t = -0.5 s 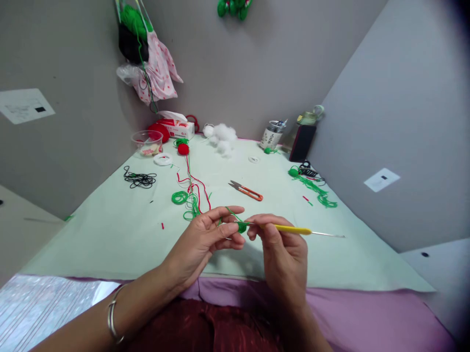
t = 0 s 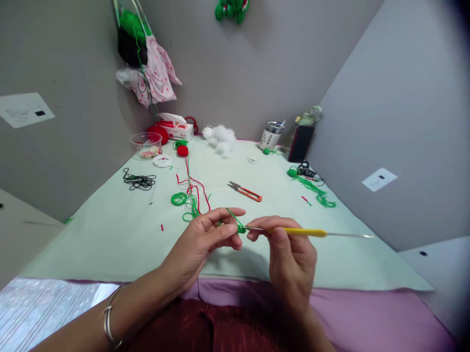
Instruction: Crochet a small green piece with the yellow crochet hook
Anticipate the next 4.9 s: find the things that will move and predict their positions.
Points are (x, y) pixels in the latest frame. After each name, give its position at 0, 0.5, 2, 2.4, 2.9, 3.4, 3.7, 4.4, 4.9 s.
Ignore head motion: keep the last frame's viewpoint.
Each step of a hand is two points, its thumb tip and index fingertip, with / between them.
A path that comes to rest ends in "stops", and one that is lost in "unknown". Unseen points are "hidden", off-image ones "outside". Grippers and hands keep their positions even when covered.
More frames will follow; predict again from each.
yellow crochet hook: (303, 232) (303, 252) (293, 225) (267, 280) (286, 259) (294, 234) (300, 230) (289, 272) (275, 269)
right hand: (275, 226)/(260, 227) (263, 234)/(250, 229) (275, 224)/(260, 227) (250, 242)/(238, 235) (251, 235)/(241, 227) (263, 224)/(252, 224) (276, 227)/(260, 227) (259, 242)/(247, 234) (253, 238)/(243, 230)

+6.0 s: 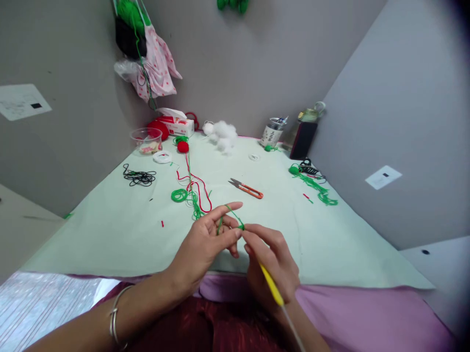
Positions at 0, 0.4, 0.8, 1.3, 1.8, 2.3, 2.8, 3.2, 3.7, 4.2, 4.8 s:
yellow crochet hook: (272, 286) (292, 241) (300, 231) (304, 233) (308, 236) (302, 265) (307, 233) (309, 254) (306, 259) (278, 263) (296, 224)
left hand: (249, 228)/(244, 204) (249, 228)/(250, 210) (245, 219)/(248, 207) (247, 226)/(249, 210) (251, 227)/(249, 210) (248, 228)/(244, 207) (247, 226)/(245, 210) (246, 228)/(244, 210) (248, 224)/(247, 210) (248, 224)/(250, 213) (247, 228)/(250, 213)
right hand: (247, 244)/(236, 232) (258, 228)/(246, 224) (272, 225)/(259, 224) (276, 227)/(260, 226) (279, 228)/(263, 225) (264, 243)/(248, 238) (283, 228)/(266, 226) (272, 239)/(257, 235) (266, 239)/(254, 232) (256, 234)/(245, 225) (277, 223)/(261, 225)

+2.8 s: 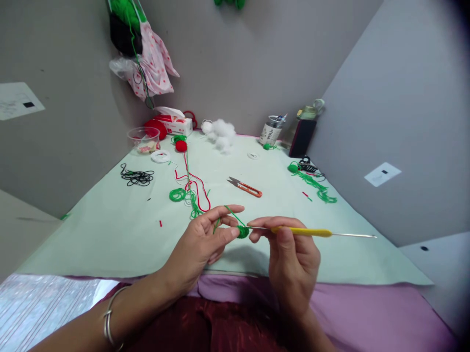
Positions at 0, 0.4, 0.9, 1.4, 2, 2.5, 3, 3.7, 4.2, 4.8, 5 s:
yellow crochet hook: (305, 232) (307, 253) (304, 257) (276, 262) (294, 223) (274, 275) (291, 240) (290, 223) (286, 275) (294, 259) (297, 224)
right hand: (281, 227)/(264, 225) (270, 238)/(255, 234) (264, 238)/(252, 231) (254, 233)/(243, 224) (275, 222)/(259, 224) (249, 241)/(237, 232) (259, 225)/(247, 223) (268, 220)/(255, 221) (255, 245)/(242, 240) (258, 238)/(245, 233) (276, 221)/(261, 223)

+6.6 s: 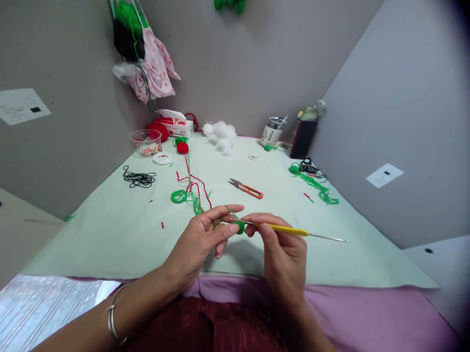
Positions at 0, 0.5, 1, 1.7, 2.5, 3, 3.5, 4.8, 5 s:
yellow crochet hook: (288, 230) (301, 245) (294, 236) (293, 230) (305, 245) (300, 242) (296, 225) (299, 239) (270, 271)
small green crochet piece: (240, 227) (238, 229) (241, 230) (243, 229) (237, 226) (237, 224) (243, 234) (246, 232) (242, 236)
left hand: (246, 224)/(245, 208) (242, 226)/(242, 207) (247, 223)/(245, 207) (250, 227)/(248, 212) (245, 224)/(246, 210) (245, 223)/(247, 213) (247, 228)/(249, 215) (253, 230)/(251, 212) (251, 224)/(251, 212)
right hand: (259, 221)/(247, 220) (264, 233)/(248, 227) (266, 226)/(253, 225) (265, 222)/(252, 222) (268, 231)/(255, 227) (264, 231)/(253, 225) (276, 222)/(261, 224) (263, 228)/(252, 226) (253, 235)/(245, 226)

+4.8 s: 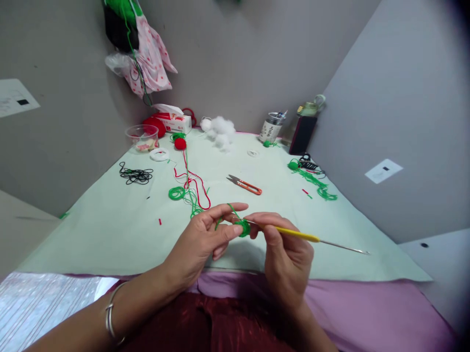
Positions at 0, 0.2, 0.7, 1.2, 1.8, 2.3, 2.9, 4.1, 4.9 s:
yellow crochet hook: (298, 235) (268, 267) (293, 221) (305, 236) (310, 238) (302, 242) (297, 218) (294, 236) (294, 231)
right hand: (262, 223)/(250, 221) (251, 231)/(243, 222) (270, 218)/(257, 218) (273, 227)/(256, 225) (272, 227)/(259, 224) (265, 227)/(255, 221) (280, 215)/(264, 220) (260, 223)/(249, 221) (265, 221)/(253, 221)

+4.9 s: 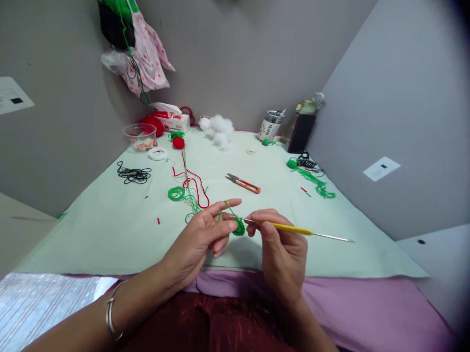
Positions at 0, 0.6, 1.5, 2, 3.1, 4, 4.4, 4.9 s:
yellow crochet hook: (291, 229) (286, 230) (298, 264) (288, 261) (281, 216) (293, 230) (299, 227) (287, 230)
small green crochet piece: (239, 227) (243, 229) (237, 225) (241, 227) (239, 232) (239, 227) (233, 218) (239, 227)
left hand: (245, 220)/(244, 202) (250, 226)/(247, 207) (240, 225)/(241, 207) (242, 228)/(244, 209) (252, 236)/(255, 214) (248, 223)/(247, 206) (246, 216)/(243, 197) (247, 220)/(246, 201)
right hand: (262, 219)/(250, 219) (257, 220)/(246, 220) (258, 238)/(246, 234) (255, 237)/(243, 230) (271, 212)/(259, 224) (258, 222)/(245, 219) (262, 221)/(249, 217) (257, 218)/(247, 217)

